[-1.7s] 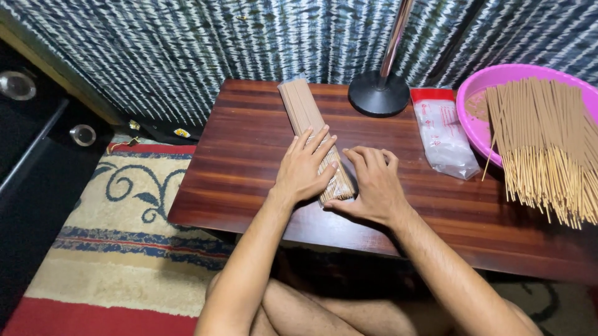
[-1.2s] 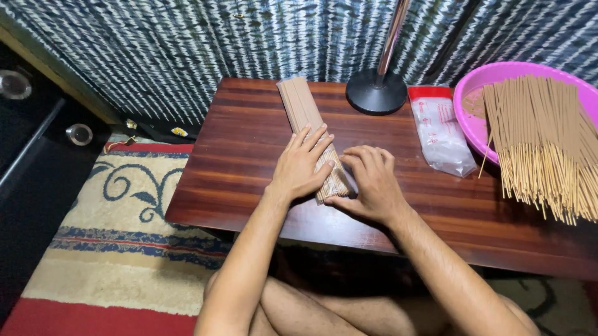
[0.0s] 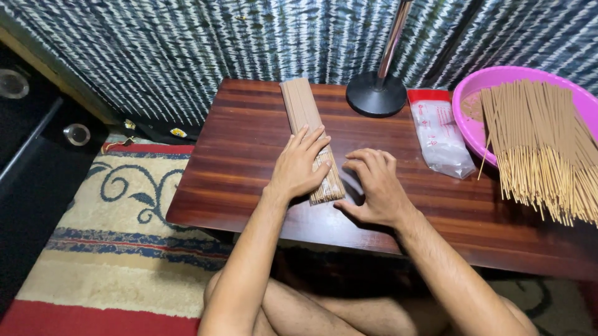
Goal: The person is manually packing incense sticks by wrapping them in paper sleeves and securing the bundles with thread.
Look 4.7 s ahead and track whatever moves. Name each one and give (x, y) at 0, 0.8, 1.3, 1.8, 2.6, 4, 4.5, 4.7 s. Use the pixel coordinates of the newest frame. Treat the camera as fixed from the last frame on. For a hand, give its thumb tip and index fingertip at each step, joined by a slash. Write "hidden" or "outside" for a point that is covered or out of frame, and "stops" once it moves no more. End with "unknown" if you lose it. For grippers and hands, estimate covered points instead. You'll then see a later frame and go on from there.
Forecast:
single incense stick: (488, 143) (488, 143) (501, 133) (399, 129) (283, 166) (390, 264) (381, 268) (366, 267)
left hand: (329, 164)/(329, 139) (437, 169)/(422, 171) (474, 172)/(464, 183) (388, 211)/(382, 217) (312, 174)/(315, 169) (320, 199)/(311, 186) stops
right hand: (334, 202)/(343, 166) (456, 213)/(471, 226) (478, 214)/(487, 222) (384, 189)/(382, 183) (328, 205)/(325, 184) (359, 235)/(364, 233) (346, 227)/(351, 225) (337, 216)/(339, 215)

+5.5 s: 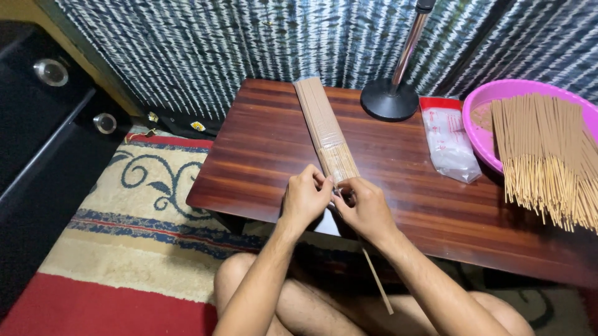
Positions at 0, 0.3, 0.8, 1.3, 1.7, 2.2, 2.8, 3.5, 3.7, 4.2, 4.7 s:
single incense stick: (360, 243) (343, 243) (352, 227) (352, 230) (349, 222) (347, 216) (338, 208) (336, 195) (332, 185) (331, 183) (325, 169)
left hand: (330, 181)/(321, 187) (311, 158)/(312, 145) (315, 151)/(317, 132) (317, 151)/(319, 132) (317, 152)/(318, 132) (317, 151)/(318, 132) (316, 152)/(325, 134) stops
right hand: (335, 200)/(338, 189) (334, 214)/(342, 213) (339, 209)/(346, 213) (338, 209)/(345, 209) (338, 204)/(344, 206) (336, 192)/(343, 199) (333, 193)/(342, 207) (336, 199)/(344, 206) (330, 190)/(339, 197) (334, 201)/(344, 208) (332, 196)/(346, 203)

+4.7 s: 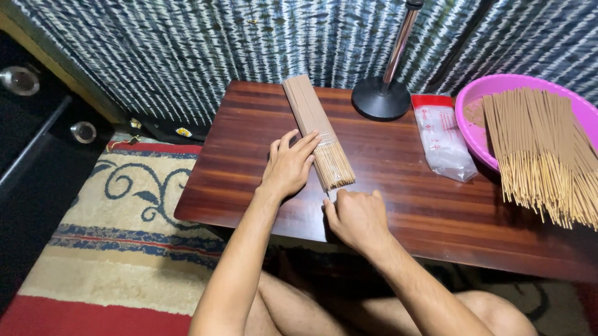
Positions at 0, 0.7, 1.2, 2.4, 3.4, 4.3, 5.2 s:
clear plastic packet of incense sticks: (318, 132) (317, 131) (318, 132) (320, 142) stops
left hand: (312, 157)/(320, 138) (312, 158)/(320, 138) (312, 158)/(320, 139) (317, 161)/(322, 140) (319, 163)/(322, 140) (303, 155)/(308, 141) (297, 157)/(307, 142)
right hand: (330, 204)/(344, 209) (326, 199)/(341, 206) (329, 189)/(337, 197) (335, 212)/(339, 210) (328, 206)/(344, 202) (328, 204)/(343, 191) (327, 206)/(343, 190)

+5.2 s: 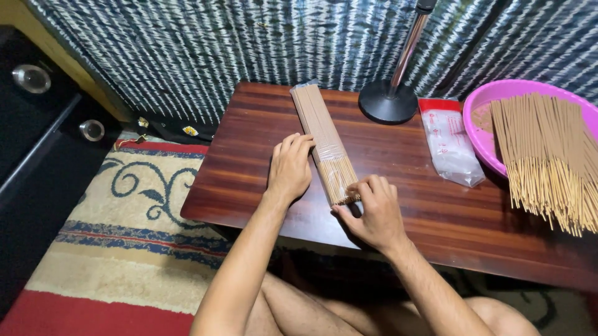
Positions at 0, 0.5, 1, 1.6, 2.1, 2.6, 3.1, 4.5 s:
clear plastic packet of incense sticks: (324, 144) (325, 144) (335, 145) (360, 147) (352, 164) (347, 173) (351, 179) (335, 166)
left hand: (304, 158)/(314, 144) (303, 159)/(311, 142) (308, 163)/(321, 148) (315, 158)/(320, 137) (334, 171)/(333, 148) (298, 143)/(302, 126) (324, 163)/(325, 137) (341, 165)/(335, 139)
right hand: (333, 207)/(350, 192) (337, 202)/(357, 177) (336, 168)/(354, 155) (380, 176)/(380, 149) (353, 206)/(362, 161) (356, 191)/(365, 169) (381, 178)/(381, 164) (350, 237)/(361, 181)

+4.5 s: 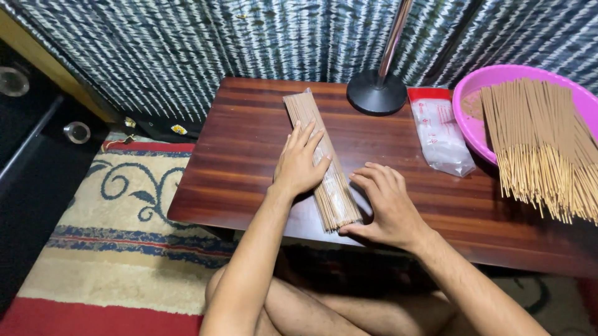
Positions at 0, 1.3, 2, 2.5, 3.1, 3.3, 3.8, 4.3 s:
right hand: (339, 233)/(348, 175) (334, 228)/(336, 188) (330, 228)/(335, 194) (346, 218)/(355, 178) (337, 216)/(343, 184) (337, 216)/(340, 193) (326, 219)/(338, 173) (322, 227)/(331, 174)

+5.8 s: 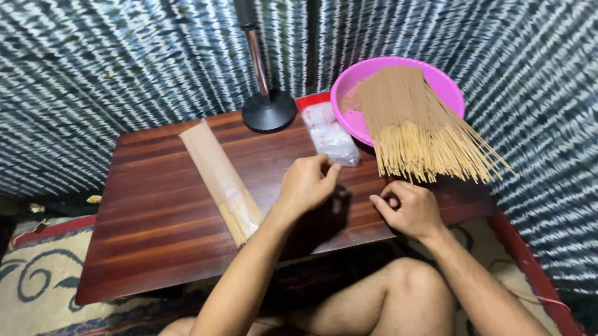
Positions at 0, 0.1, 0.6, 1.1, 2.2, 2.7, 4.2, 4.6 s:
clear plastic packet of incense sticks: (222, 183) (222, 183) (222, 183) (222, 183) (222, 183) (222, 183) (211, 167) (210, 168)
single incense stick: hidden hidden (373, 125) (346, 128) (194, 213) (243, 216) (292, 276) (286, 278)
left hand: (337, 170)/(332, 173) (360, 164)/(352, 172) (372, 156)/(367, 168) (334, 172)/(334, 178) (196, 204)/(200, 193) (181, 211)/(186, 196) (227, 228)/(216, 224) (224, 229)/(215, 226)
right hand: (374, 201)/(384, 200) (374, 203)/(383, 200) (374, 206)/(385, 198) (372, 203)/(382, 199) (256, 227)/(262, 219) (268, 222)/(267, 220) (256, 252)/(261, 248) (255, 252)/(259, 249)

